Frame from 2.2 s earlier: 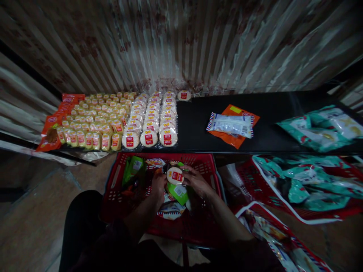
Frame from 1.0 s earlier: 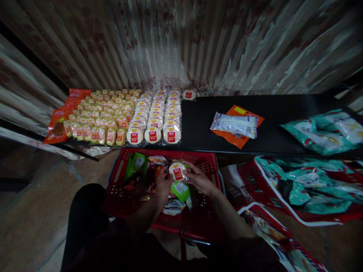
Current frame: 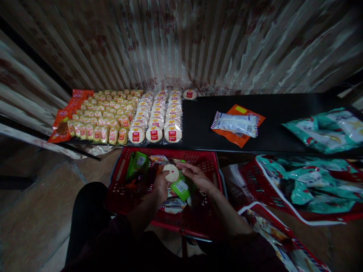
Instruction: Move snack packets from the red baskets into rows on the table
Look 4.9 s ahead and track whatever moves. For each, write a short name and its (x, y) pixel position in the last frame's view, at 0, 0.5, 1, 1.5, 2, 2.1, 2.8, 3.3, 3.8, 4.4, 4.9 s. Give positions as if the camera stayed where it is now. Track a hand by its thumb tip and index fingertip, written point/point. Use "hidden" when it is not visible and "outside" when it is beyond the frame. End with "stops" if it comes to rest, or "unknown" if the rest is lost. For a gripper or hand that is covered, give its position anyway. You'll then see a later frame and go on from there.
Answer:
round white cake packet with red label: (171, 173) (170, 173) (176, 170) (176, 170) (180, 170) (182, 171) (199, 148) (204, 121) (201, 107) (196, 97) (193, 92)
left hand: (170, 172)/(170, 169) (170, 171)/(172, 169) (177, 175)/(172, 166) (174, 176)/(171, 165) unknown
right hand: (182, 171)/(177, 165) (178, 173)/(174, 168) (178, 173)/(174, 167) (179, 172)/(176, 171) (184, 171)/(181, 166) (188, 172)/(183, 169) (207, 150)/(202, 146) (209, 126)/(207, 126) (203, 116)/(204, 113) (200, 106)/(201, 104) (197, 101)/(198, 99)

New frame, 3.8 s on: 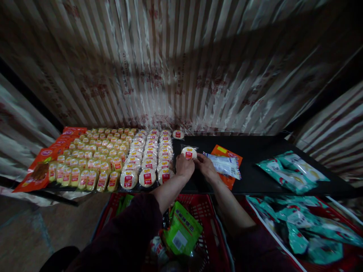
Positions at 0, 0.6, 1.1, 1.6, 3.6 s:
round white cake packet with red label: (189, 154) (184, 142) (181, 137) (180, 137) (177, 138)
left hand: (190, 160)/(187, 156) (186, 146)/(183, 144) (184, 141)/(181, 140) (184, 141)/(183, 140) (184, 169)/(186, 170)
right hand: (191, 158)/(191, 154) (188, 147)/(188, 144) (184, 141)/(184, 138) (183, 138)/(184, 138) (180, 167)/(177, 162)

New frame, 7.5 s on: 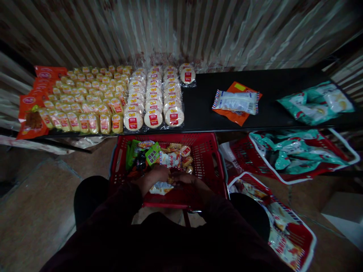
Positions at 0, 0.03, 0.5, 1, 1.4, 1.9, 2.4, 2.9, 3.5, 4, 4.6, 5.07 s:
round white cake packet with red label: (185, 151) (185, 151) hidden hidden hidden hidden hidden (173, 172) (170, 171) (172, 167) (171, 165) (175, 156)
left hand: (166, 179)/(167, 177) (167, 177)/(168, 176) (175, 181)/(178, 178) (167, 167)/(171, 163) (165, 165)/(160, 156) (171, 180)/(172, 170) (169, 179)/(174, 168) (167, 175)/(167, 165) (165, 169)/(164, 165) (167, 169)/(165, 162) (167, 163)/(165, 159) (167, 157)/(167, 148)
right hand: (172, 178)/(171, 179) (173, 178)/(172, 180) (187, 153)/(187, 146) unknown

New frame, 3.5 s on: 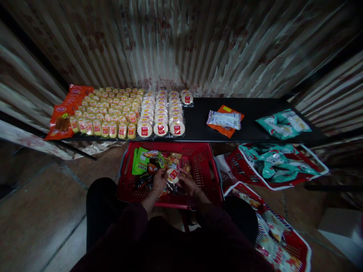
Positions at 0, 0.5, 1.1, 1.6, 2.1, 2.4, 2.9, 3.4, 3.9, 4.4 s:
round white cake packet with red label: (172, 175) (175, 171) (174, 170) (177, 161) (179, 148) (180, 136) (177, 132) (163, 131) (162, 129) (162, 127)
left hand: (168, 174)/(167, 171) (170, 173)/(168, 168) (170, 167)/(169, 165) (171, 162)/(171, 155) (172, 148)/(173, 143) (173, 137)/(172, 132) (171, 135)/(169, 127) (160, 136)/(154, 125) (160, 135)/(160, 127) (161, 136)/(162, 128)
right hand: (177, 176)/(178, 171) (180, 174)/(181, 171) (179, 170)/(179, 165) (182, 163)/(184, 161) (183, 150)/(184, 145) (185, 138)/(186, 135) (181, 135)/(183, 132) (167, 134)/(170, 129) (166, 133)/(170, 126) (166, 132)/(170, 124)

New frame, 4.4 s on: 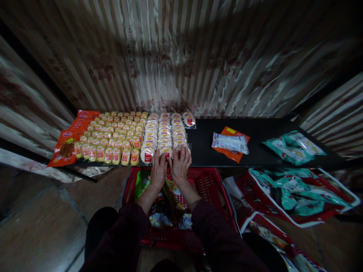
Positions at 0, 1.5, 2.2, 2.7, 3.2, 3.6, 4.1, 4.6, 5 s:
left hand: (165, 162)/(165, 153) (170, 155)/(169, 144) (169, 152)/(168, 142) (169, 154)/(166, 143) (161, 156)/(157, 144) (161, 152)/(159, 141) stops
right hand: (170, 157)/(173, 149) (174, 149)/(177, 140) (173, 146)/(176, 138) (172, 147)/(176, 138) (171, 147)/(177, 138) (171, 147)/(177, 137) (171, 147)/(177, 137) (172, 145)/(178, 137) (174, 146)/(180, 136)

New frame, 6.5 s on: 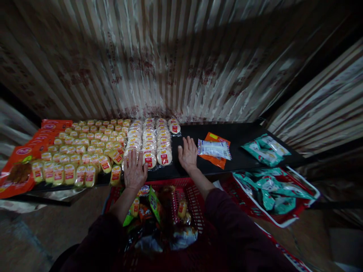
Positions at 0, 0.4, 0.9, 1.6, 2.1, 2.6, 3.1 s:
round white cake packet with red label: (175, 128) (175, 128) (173, 126) (183, 147) stops
left hand: (146, 164)/(142, 152) (146, 164)/(142, 153) (145, 164)/(143, 152) (146, 163)/(142, 151) (147, 163)/(145, 151) (169, 153)/(171, 143) (179, 147)/(176, 139)
right hand: (181, 147)/(183, 139) (190, 144)/(191, 137) (173, 123)/(180, 117) (179, 134)/(180, 131) (177, 126)/(181, 124) unknown

